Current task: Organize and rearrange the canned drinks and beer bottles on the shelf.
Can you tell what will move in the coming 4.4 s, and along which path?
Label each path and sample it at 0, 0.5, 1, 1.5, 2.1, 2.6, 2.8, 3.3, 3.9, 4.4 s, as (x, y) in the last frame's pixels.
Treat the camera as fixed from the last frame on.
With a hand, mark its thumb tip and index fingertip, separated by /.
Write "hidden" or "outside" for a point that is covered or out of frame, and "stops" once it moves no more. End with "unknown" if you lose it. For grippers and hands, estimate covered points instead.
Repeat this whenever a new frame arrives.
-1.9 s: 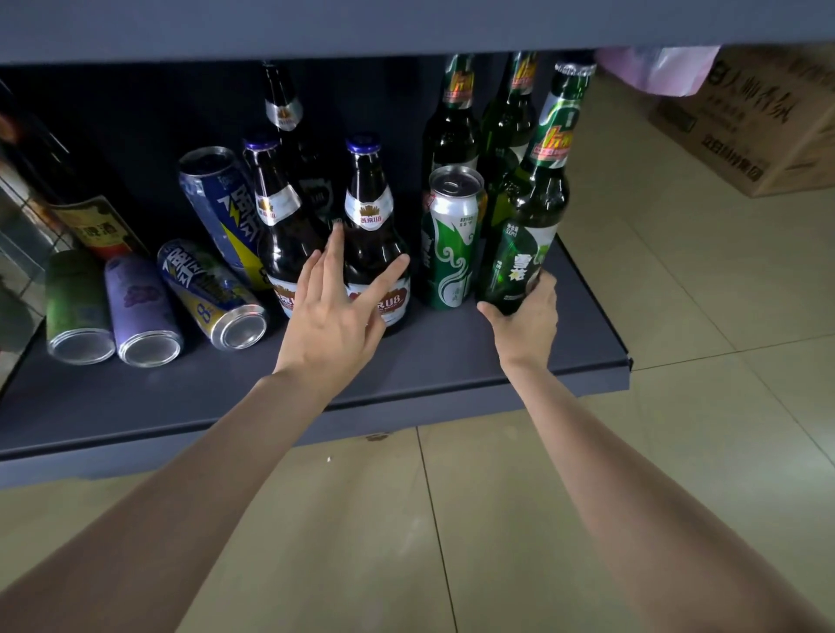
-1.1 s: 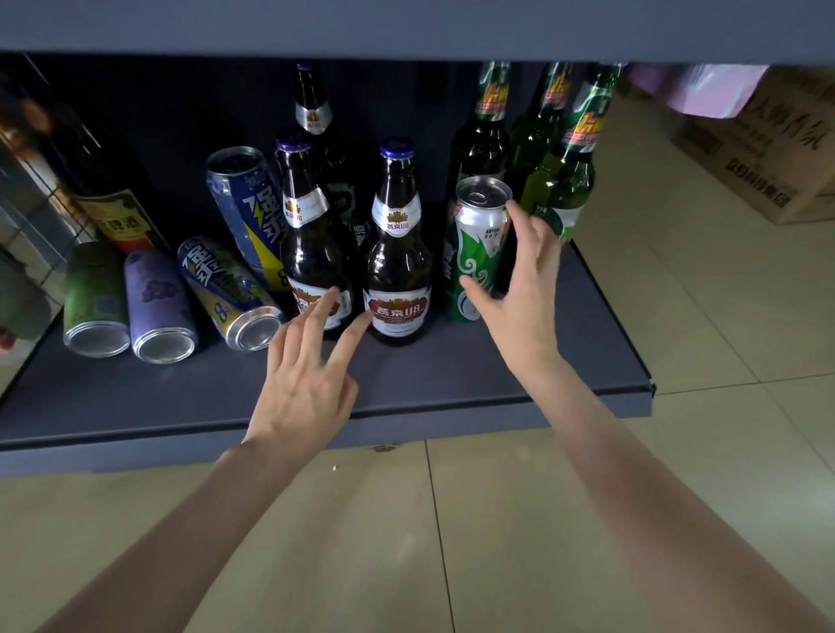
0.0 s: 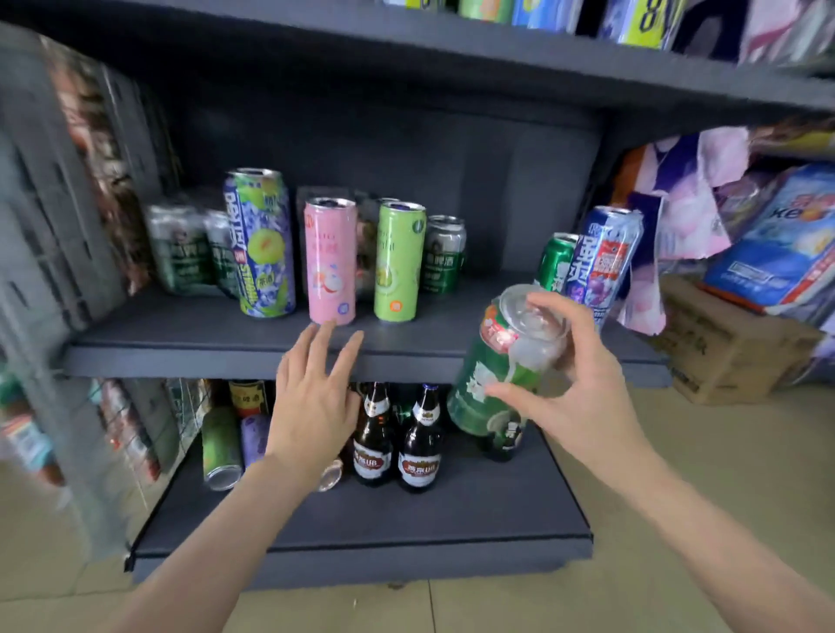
tall green and silver can: (506, 362) (481, 276) (480, 276) outside outside outside outside outside hidden hidden
brown beer bottle with green cap: hidden outside outside outside outside outside outside outside outside (487, 348)
left hand: (341, 392)/(348, 345) (345, 363)/(356, 315) (342, 359)/(356, 315) (365, 76)/(379, 16) outside outside outside outside outside (293, 410)/(304, 369)
right hand: (480, 393)/(522, 299) (454, 275)/(496, 206) (446, 294)/(494, 206) outside outside outside outside outside outside (429, 480)/(476, 333)

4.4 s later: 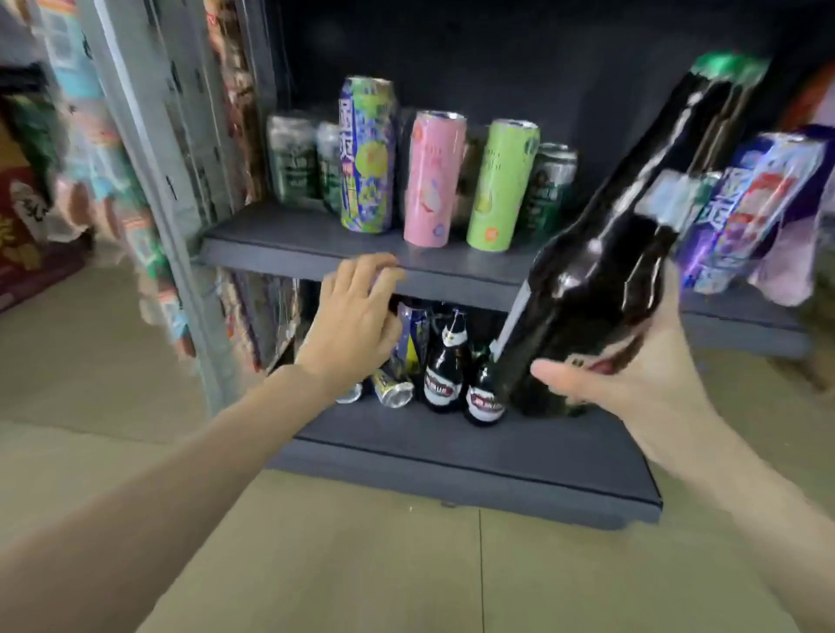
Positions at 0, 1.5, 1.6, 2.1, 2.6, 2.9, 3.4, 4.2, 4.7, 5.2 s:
brown beer bottle with green cap: (607, 268) (549, 378) (549, 378) (549, 378) (549, 378) (549, 378) (549, 378) (549, 378) (549, 378) hidden
brown beer bottle with purple-blue cap: (446, 365) (451, 360) (448, 361) (425, 360) (420, 362) (418, 364) (418, 364) (418, 364) (418, 364) hidden
brown beer bottle with blue cap: (485, 385) (485, 385) (496, 376) (504, 384) (504, 387) (504, 387) (504, 387) (504, 387) (504, 387) hidden
slim light green can: (307, 357) (307, 357) (307, 357) (307, 357) (307, 357) (307, 357) (307, 357) (294, 364) (286, 401) (19, 103)
slim purple can: (337, 363) (337, 363) (337, 363) (337, 363) (337, 363) (337, 363) (337, 363) (330, 366) (330, 413) (326, 183)
blue, yellow and green tall can: (389, 380) (389, 380) (389, 380) (389, 380) (389, 380) (389, 380) (363, 368) (372, 375) (372, 375) hidden
left hand: (388, 319)/(400, 283) (465, 382)/(435, 339) (463, 384)/(432, 342) (438, 382)/(410, 339) (425, 394)/(400, 344) (363, 403)/(359, 362) (320, 402)/(324, 377) (289, 376)/(288, 369) (298, 395)/(271, 387) unknown
right hand: (529, 384)/(595, 252) (486, 402)/(529, 369) (472, 397)/(512, 358) (479, 400)/(522, 366) (433, 417)/(458, 379) (383, 430)/(396, 394) (370, 422)/(361, 410) (310, 421)/(320, 399) (314, 427)/(335, 381) outside/(257, 106)

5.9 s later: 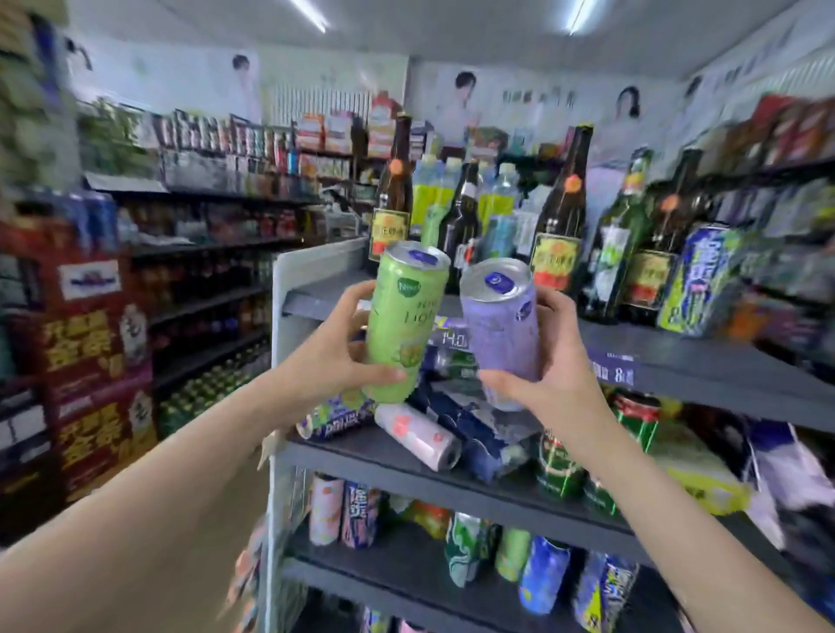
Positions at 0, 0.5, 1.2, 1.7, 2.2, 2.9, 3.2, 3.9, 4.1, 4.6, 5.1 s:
slim light green can: (403, 321) (384, 242) (379, 248) (368, 244) (368, 244) (368, 244) (368, 244) hidden hidden hidden hidden
slim purple can: (502, 332) (467, 266) (439, 258) (431, 255) (414, 252) (420, 256) (420, 256) hidden hidden hidden hidden
brown beer bottle with orange cap: (459, 232) (459, 232) (459, 232) (459, 232) (461, 232) (526, 187) (504, 407) outside outside outside outside
left hand: (411, 379)/(394, 290) (399, 260)/(366, 216) (384, 264)/(358, 230) (449, 273)/(415, 228) (430, 285)/(404, 238) (430, 250)/(409, 224) (376, 415)/(384, 376) outside outside outside outside
right hand: (472, 370)/(518, 286) (437, 260)/(482, 225) (412, 263)/(448, 250) (480, 251)/(501, 246) (437, 245)/(475, 235) (490, 208)/(534, 173) (470, 448)/(499, 370) outside outside outside outside

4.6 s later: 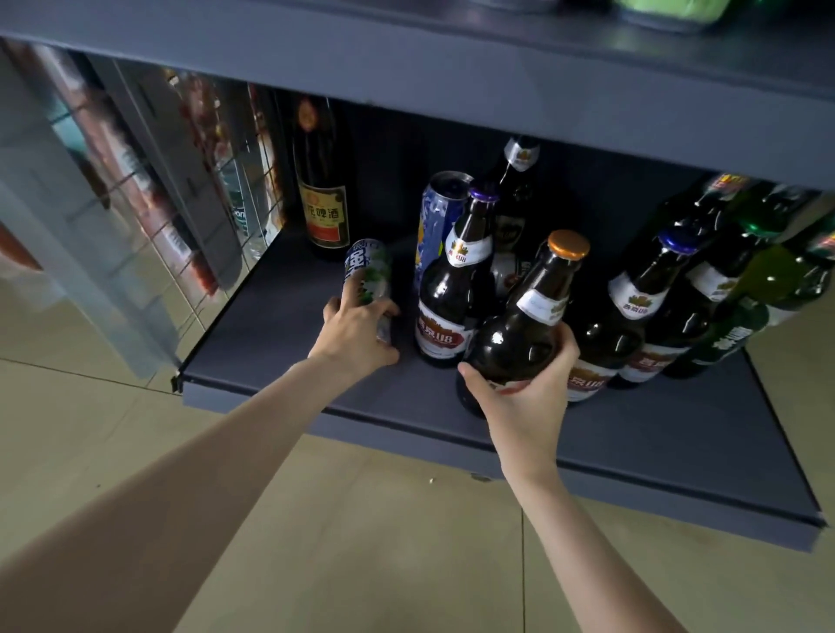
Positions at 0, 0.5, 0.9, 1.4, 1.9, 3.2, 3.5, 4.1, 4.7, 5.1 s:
brown beer bottle with purple-blue cap: (455, 290) (454, 286) (446, 287) (391, 276) (375, 259) stops
blue, yellow and green tall can: (367, 285) (335, 307) (335, 307) (335, 307) (335, 307) (267, 326) (266, 327) (262, 331) (210, 388) hidden
blue and yellow tall can: (440, 224) (440, 224) (440, 224) (440, 224) (440, 224) (427, 252) (428, 251) (443, 214) (439, 250) (347, 407)
brown beer bottle with orange cap: (517, 337) (518, 343) (514, 338) (495, 281) (494, 261) (463, 284) stops
left hand: (392, 349)/(395, 303) (458, 343)/(412, 261) (462, 333)/(416, 255) (407, 317)/(361, 246) (396, 299)/(345, 236) (352, 367)/(291, 289) (350, 367)/(291, 287) (350, 365)/(290, 286) (329, 378)/(278, 302) (210, 450)/(204, 441)
right hand: (459, 367)/(538, 315) (468, 379)/(545, 320) (466, 374)/(542, 315) (456, 313)/(533, 265) (466, 294)/(539, 251) (427, 237)/(452, 183) (420, 242)/(447, 209) (433, 230)/(462, 207) (423, 277)/(460, 244) (342, 423)/(378, 352)

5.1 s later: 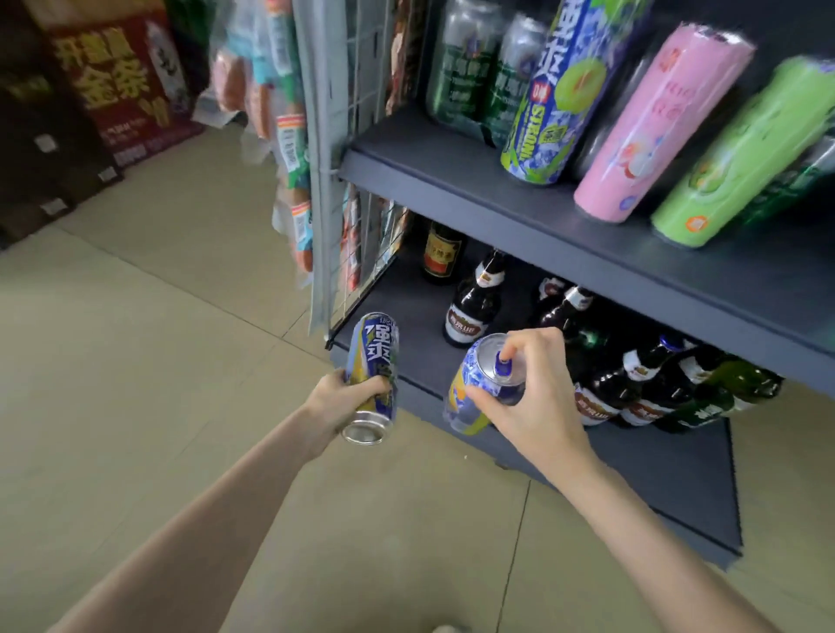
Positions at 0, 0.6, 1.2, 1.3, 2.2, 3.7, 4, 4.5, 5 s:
tall brown bottle with yellow label: hidden hidden hidden hidden hidden hidden hidden (630, 265) (517, 352)

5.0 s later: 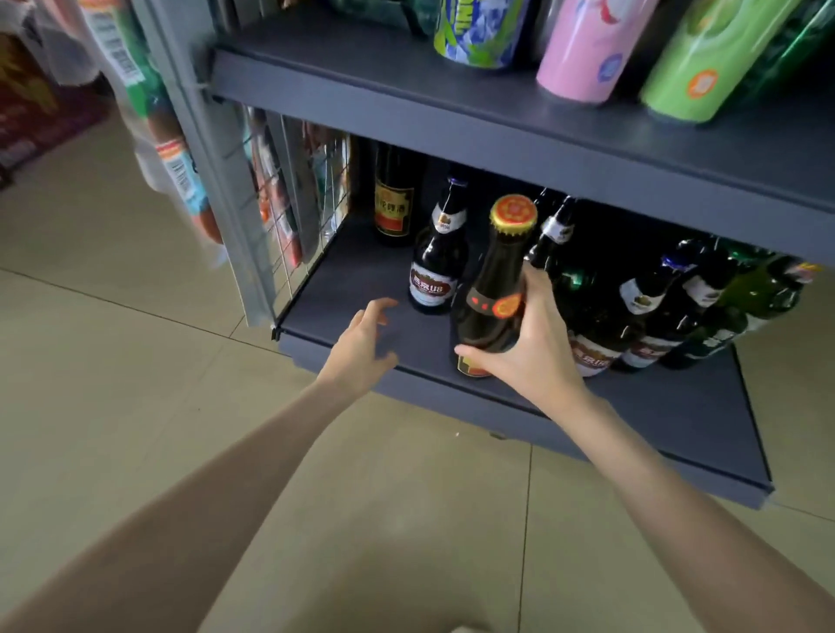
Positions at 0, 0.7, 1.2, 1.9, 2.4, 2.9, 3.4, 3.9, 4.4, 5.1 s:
brown beer bottle with purple-blue cap: (438, 255) (438, 255) (440, 251) (469, 225) stops
brown beer bottle with orange cap: (548, 255) (548, 255) (548, 255) (548, 255) (535, 259) (521, 269) (467, 276) (470, 277) (472, 281) (511, 266)
tall brown bottle with yellow label: (493, 300) (377, 249) (379, 217) (390, 214) stops
small green and silver can: (573, 281) (573, 281) (573, 281) (573, 281) (573, 281) (573, 281) (560, 278) (562, 289) (534, 328) (529, 347)
left hand: (391, 354)/(395, 305) (396, 328)/(355, 285) (393, 287)/(356, 249) (375, 315)/(368, 284) (533, 306)/(499, 253) (527, 307)/(498, 266) (474, 320)/(449, 273) (471, 322)/(448, 276) (473, 320)/(446, 271) (453, 327)/(441, 290)
right hand: (459, 355)/(496, 267) (353, 282)/(405, 213) (413, 288)/(460, 246) (455, 307)/(488, 273) (566, 365)/(593, 356) (503, 366)/(527, 330) (516, 290)/(547, 249) (525, 304)/(523, 274) (508, 342)/(534, 303) (510, 365)/(535, 319)

